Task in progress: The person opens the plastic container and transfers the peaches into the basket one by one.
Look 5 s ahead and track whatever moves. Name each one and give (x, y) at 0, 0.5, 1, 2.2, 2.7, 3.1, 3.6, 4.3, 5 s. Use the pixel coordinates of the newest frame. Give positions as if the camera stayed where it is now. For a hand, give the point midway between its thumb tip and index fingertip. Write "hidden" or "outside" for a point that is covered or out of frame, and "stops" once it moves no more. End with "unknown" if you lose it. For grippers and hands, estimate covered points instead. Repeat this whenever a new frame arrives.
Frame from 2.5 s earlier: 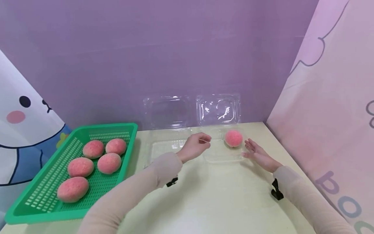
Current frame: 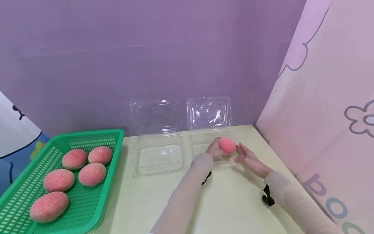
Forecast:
pink peach: (227, 146) (229, 147) (228, 147) (228, 143) (225, 141) (223, 140) (222, 141) (214, 140) (200, 143)
left hand: (225, 147) (228, 149) (228, 149) (228, 146) (225, 143) (223, 143) (221, 144) (213, 142) (201, 144)

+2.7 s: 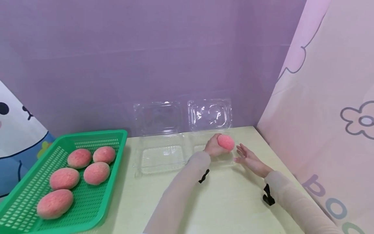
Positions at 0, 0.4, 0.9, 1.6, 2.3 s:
pink peach: (226, 142) (224, 141) (222, 142) (214, 141) (200, 143)
left hand: (225, 144) (223, 143) (222, 144) (214, 142) (202, 144)

